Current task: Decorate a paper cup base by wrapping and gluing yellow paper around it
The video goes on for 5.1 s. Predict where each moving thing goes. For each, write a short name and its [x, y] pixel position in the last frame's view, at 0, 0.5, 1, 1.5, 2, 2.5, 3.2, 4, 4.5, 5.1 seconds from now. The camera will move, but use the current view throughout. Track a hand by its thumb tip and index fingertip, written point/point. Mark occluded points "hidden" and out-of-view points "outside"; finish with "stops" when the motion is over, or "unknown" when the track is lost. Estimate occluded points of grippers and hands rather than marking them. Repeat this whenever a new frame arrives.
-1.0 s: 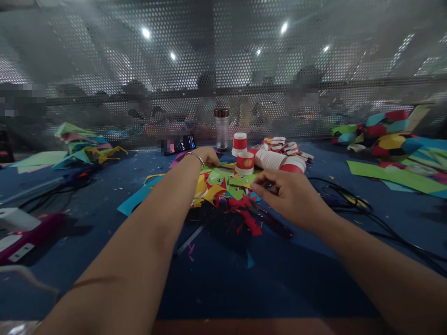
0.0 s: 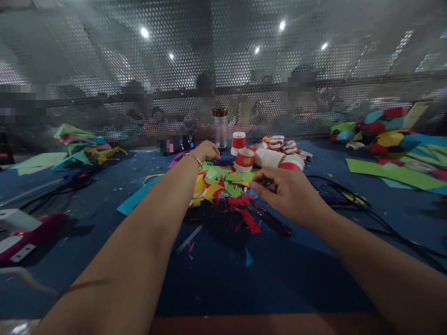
purple paper square: hidden [221, 154] [206, 138] [238, 169] [222, 172] [206, 164] [203, 170] [208, 170] [217, 175] [221, 182]
dark-handled scissors: [272, 221] [272, 221] [272, 221] [272, 221] [272, 221] [270, 219] [265, 207] [259, 186] [257, 177] [255, 182]
short red paper cup base: [244, 160] [238, 158] [226, 160] stops
left hand: [226, 151]/[223, 150] [217, 143]/[212, 141] [194, 140]/[198, 138] [214, 180]/[215, 178] [218, 186]/[214, 188] [210, 182]/[201, 183] [214, 187]/[207, 191] [210, 183]/[207, 187] [219, 194]/[213, 195] [221, 191]/[222, 182]
right hand: [251, 185]/[252, 190] [251, 185]/[253, 189] [256, 181]/[257, 185] [253, 171]/[262, 180] [247, 186]/[257, 193] [257, 212]/[267, 218] [259, 199]/[269, 203] [258, 181]/[260, 183] [245, 179]/[259, 184] [239, 192]/[254, 193]

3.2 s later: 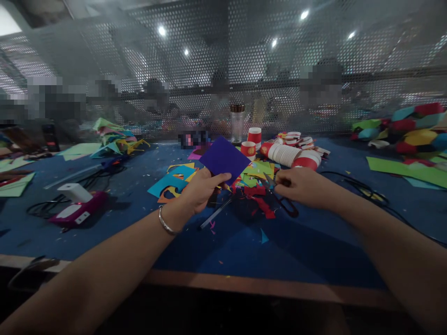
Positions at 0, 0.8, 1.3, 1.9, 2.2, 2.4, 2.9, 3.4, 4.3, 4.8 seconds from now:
purple paper square: [225, 160] [229, 159] [239, 164] [242, 170] [240, 172] [239, 175] [249, 189] [247, 172] [244, 195] [232, 165]
dark-handled scissors: [280, 196] [278, 174] [277, 166] [274, 170] [271, 169] [271, 167] [271, 166] [279, 160] [268, 170] [272, 167]
left hand: [233, 175]/[227, 179] [231, 171]/[228, 175] [239, 180]/[233, 182] [243, 177]/[242, 170] [246, 180]/[247, 172] [241, 181]/[242, 173] [246, 187]/[242, 184] [230, 175]/[221, 171] [248, 198]/[240, 200] [238, 170]/[232, 171]
right hand: [275, 189]/[285, 193] [276, 171]/[278, 172] [265, 168]/[277, 173] [259, 179]/[272, 181] [256, 180]/[270, 183] [255, 176]/[270, 181] [257, 177]/[270, 181] [264, 166]/[277, 172] [253, 178]/[267, 184] [265, 161]/[273, 182]

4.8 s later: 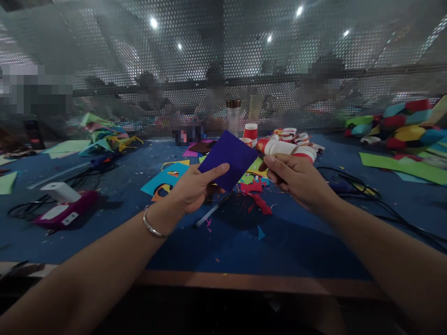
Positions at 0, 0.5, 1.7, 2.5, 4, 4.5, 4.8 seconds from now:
purple paper square: [228, 160] [233, 164] [237, 165] [239, 182] [248, 196] [247, 198] [247, 200]
dark-handled scissors: [269, 162] [263, 169] [262, 172] hidden hidden hidden hidden
left hand: [234, 165]/[228, 166] [241, 169]/[235, 167] [234, 167]/[234, 166] [245, 180]/[240, 182] [249, 194]/[245, 198] [249, 196]/[248, 198] [249, 198]/[250, 200]
right hand: [261, 156]/[270, 177] [258, 160]/[264, 180] [257, 162]/[262, 182] [254, 169]/[270, 188] [246, 174]/[263, 191] [247, 175]/[259, 191] [246, 176]/[258, 192]

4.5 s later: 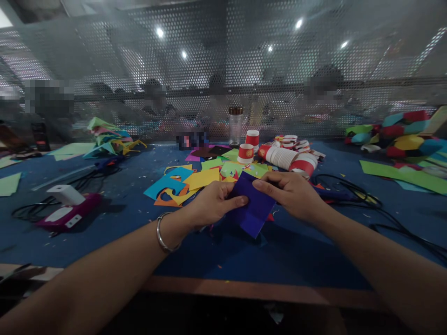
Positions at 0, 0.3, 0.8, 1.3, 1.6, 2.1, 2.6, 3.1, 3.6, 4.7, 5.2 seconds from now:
purple paper square: [251, 204] [251, 207] [251, 208] [247, 212] [241, 209] [223, 193] [205, 190] [186, 187] stops
narrow purple paper strip: hidden hidden hidden [250, 180] [250, 181] [258, 173] [246, 185] [250, 192] [242, 172] [235, 174] [231, 176]
dark-handled scissors: hidden hidden hidden hidden hidden hidden hidden hidden [262, 179] [261, 176] [253, 176]
left hand: [252, 202]/[250, 204] [252, 204]/[253, 206] [254, 206]/[253, 207] [256, 209]/[252, 208] [247, 209]/[249, 204] [226, 191]/[228, 186] [233, 183]/[233, 174] [243, 197]/[252, 195] [232, 177]/[233, 174] [250, 178]/[245, 179] [248, 175]/[241, 175]
right hand: [250, 181]/[262, 197] [249, 183]/[261, 198] [249, 181]/[262, 198] [248, 182]/[267, 199] [248, 182]/[264, 200] [256, 177]/[274, 193] [246, 190]/[270, 202] [242, 199]/[262, 209] [247, 183]/[269, 200] [247, 182]/[263, 192] [253, 173]/[263, 194]

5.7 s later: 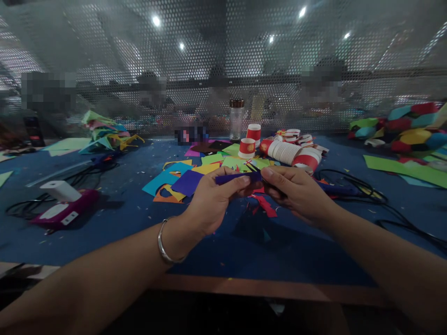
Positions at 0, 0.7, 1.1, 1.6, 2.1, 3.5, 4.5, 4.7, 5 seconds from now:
left hand: [256, 178]/[242, 179] [255, 177]/[239, 174] [254, 178]/[241, 176] [250, 176]/[238, 172] [253, 181]/[241, 180] [248, 176]/[225, 165] [250, 177]/[229, 175] [253, 179]/[231, 178] [250, 178]/[230, 174]
right hand: [261, 168]/[272, 191] [257, 171]/[268, 193] [261, 165]/[265, 187] [262, 165]/[263, 188] [261, 166]/[263, 190] [261, 167]/[262, 192] [262, 166]/[265, 189] stops

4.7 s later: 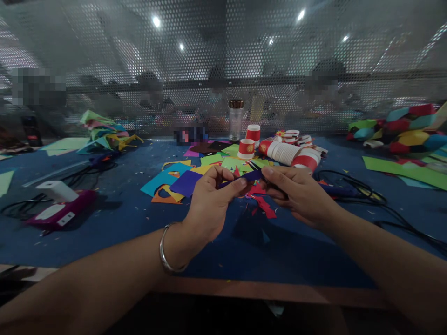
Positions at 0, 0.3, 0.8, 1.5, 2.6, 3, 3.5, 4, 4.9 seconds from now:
narrow purple paper strip: [241, 178] [239, 177] [241, 176] [238, 174] [242, 172] [240, 169] stops
dark-handled scissors: [256, 167] [257, 166] [258, 166] [258, 168] [261, 174] [262, 174] [256, 191] [256, 191] hidden
left hand: [252, 180]/[230, 179] [249, 178]/[229, 174] [249, 178]/[237, 174] [246, 175]/[226, 163] [252, 183]/[237, 161] [253, 180]/[242, 184] [250, 181]/[238, 186] [253, 181]/[240, 188] [260, 177]/[245, 182]
right hand: [260, 167]/[265, 190] [262, 165]/[264, 189] [261, 166]/[263, 189] [263, 166]/[265, 190] [247, 187]/[255, 190] [251, 181]/[258, 191] [252, 179]/[269, 198] [251, 180]/[264, 198] [256, 178]/[270, 195]

